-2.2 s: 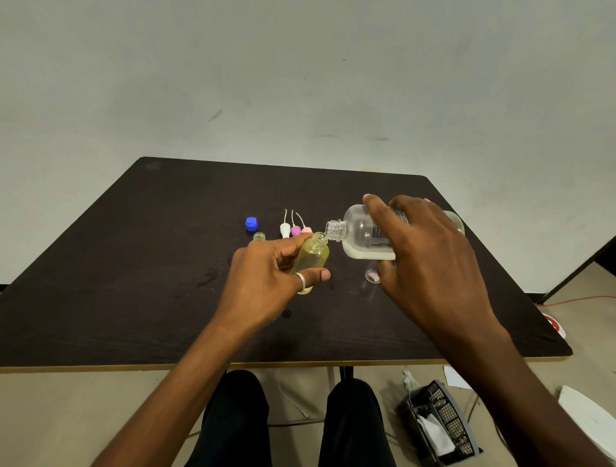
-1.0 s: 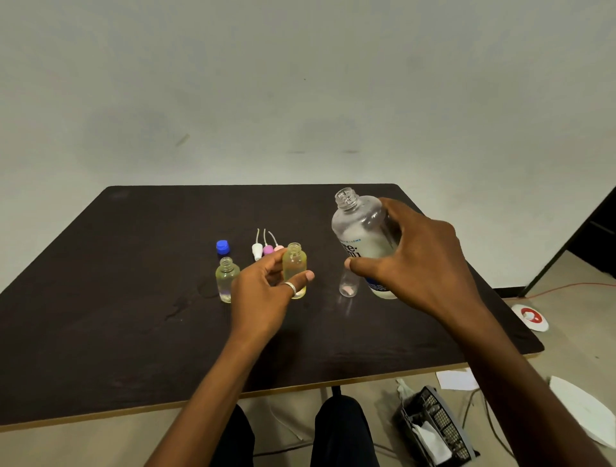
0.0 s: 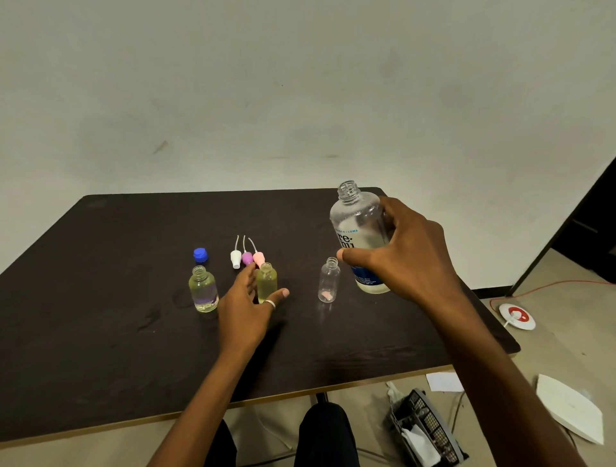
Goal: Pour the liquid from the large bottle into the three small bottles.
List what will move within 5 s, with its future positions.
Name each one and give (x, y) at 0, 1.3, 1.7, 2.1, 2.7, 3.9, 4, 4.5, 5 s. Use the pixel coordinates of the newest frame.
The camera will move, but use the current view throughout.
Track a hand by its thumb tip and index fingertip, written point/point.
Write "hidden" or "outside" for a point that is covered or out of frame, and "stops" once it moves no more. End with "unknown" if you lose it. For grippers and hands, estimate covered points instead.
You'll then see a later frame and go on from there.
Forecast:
large clear bottle with blue label: (363, 239) (353, 245) (327, 258) (321, 263) (313, 270) (315, 265) (315, 264) (320, 263) (322, 263)
small clear bottle: (328, 280) (295, 278) (259, 291) (254, 290) (249, 294) (255, 297) stops
left hand: (287, 293)/(255, 261) (308, 286)/(289, 259) (274, 299)/(254, 267) (268, 297)/(249, 263) (262, 302)/(241, 264) (267, 303)/(248, 264) stops
right hand: (341, 251)/(360, 203) (330, 257)/(349, 209) (309, 281)/(320, 223) (310, 284)/(310, 228) (307, 291)/(300, 233) (315, 290)/(302, 230) (317, 290)/(303, 230) (321, 290)/(302, 230) (322, 288)/(302, 230)

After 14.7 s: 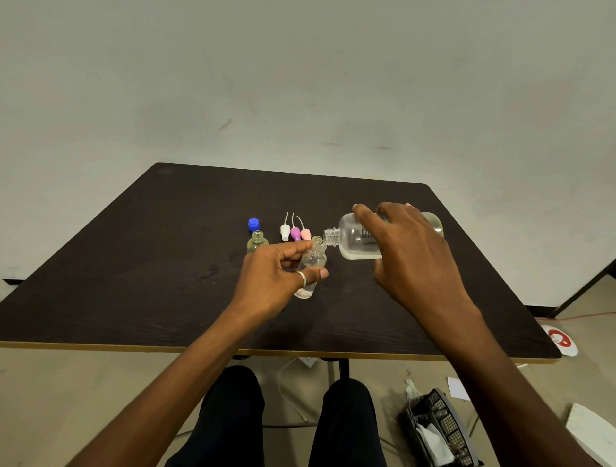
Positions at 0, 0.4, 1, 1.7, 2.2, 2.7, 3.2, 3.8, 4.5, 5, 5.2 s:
large clear bottle with blue label: (376, 237) (376, 237) (376, 237) (377, 237) (377, 236) (377, 235) (372, 236) (379, 238) (412, 224) (416, 231) (412, 243)
small clear bottle: (311, 268) (310, 268) (311, 268) (311, 269) (311, 268) (312, 267) (313, 263) (315, 265) (347, 254) (357, 252) (359, 253)
left hand: (323, 273)/(311, 238) (323, 272)/(311, 238) (324, 273)/(312, 239) (324, 274)/(314, 240) (325, 273)/(314, 240) (325, 272)/(314, 240) (325, 268)/(312, 235) (328, 269)/(316, 239) (361, 255)/(345, 233) (370, 253)/(354, 234) (373, 253)/(358, 235)
right hand: (373, 259)/(360, 202) (375, 261)/(360, 205) (373, 262)/(360, 205) (375, 262)/(361, 205) (374, 257)/(361, 201) (375, 259)/(362, 203) (369, 260)/(361, 206) (359, 247)/(384, 207) (389, 228)/(419, 192) (393, 234)/(426, 212) (391, 244)/(423, 223)

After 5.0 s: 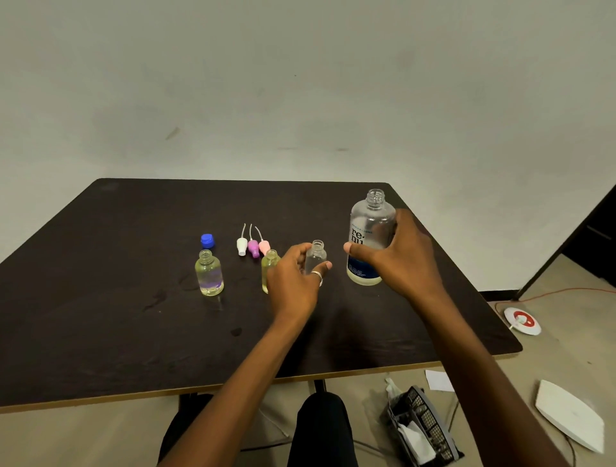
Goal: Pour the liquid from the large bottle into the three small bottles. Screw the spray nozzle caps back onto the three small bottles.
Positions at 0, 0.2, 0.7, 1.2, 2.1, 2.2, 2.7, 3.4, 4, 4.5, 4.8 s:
large clear bottle with blue label: (370, 239) (368, 250) (372, 257) (375, 257) (361, 250) stops
small clear bottle: (316, 263) (318, 264) (320, 267) (321, 268) (311, 276) stops
white spray nozzle cap: (242, 246) (242, 246) (242, 246) (242, 246) (242, 246) (242, 246) (240, 245) (223, 217) (211, 188) (208, 217) (201, 235)
purple spray nozzle cap: (253, 247) (253, 247) (253, 247) (253, 247) (253, 247) (253, 247) (253, 247) (253, 247) (253, 247) (214, 255) (196, 252)
left hand: (328, 263)/(312, 244) (331, 263)/(315, 245) (333, 268)/(318, 251) (335, 270)/(312, 249) (222, 269)/(184, 245) (225, 267)/(178, 241) (227, 274)/(198, 251) (220, 274)/(204, 254) stops
right hand: (347, 243)/(379, 217) (347, 254)/(379, 228) (352, 261)/(386, 236) (353, 269)/(392, 240) (243, 222)/(241, 203) (234, 227)/(227, 211) (244, 257)/(236, 236) (222, 228)/(216, 215) (208, 193)/(199, 188) (211, 224)/(196, 218) (205, 240)/(191, 233)

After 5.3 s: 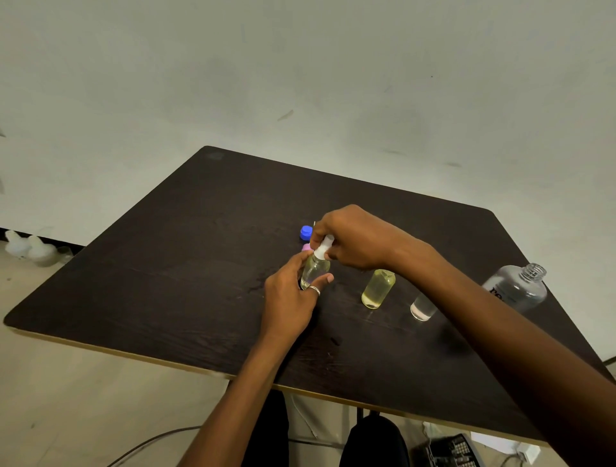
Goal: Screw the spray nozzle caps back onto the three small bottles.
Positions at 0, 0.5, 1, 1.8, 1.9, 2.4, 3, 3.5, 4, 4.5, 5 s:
right hand: (324, 250)/(312, 245) (312, 247)/(318, 246) (321, 255)/(309, 243) (320, 256)/(308, 244) (323, 255)/(308, 247) (306, 248)/(330, 246) (321, 253)/(313, 247) (308, 248)/(332, 248) (312, 255)/(319, 249) (311, 254)/(324, 245) (312, 251)/(324, 244)

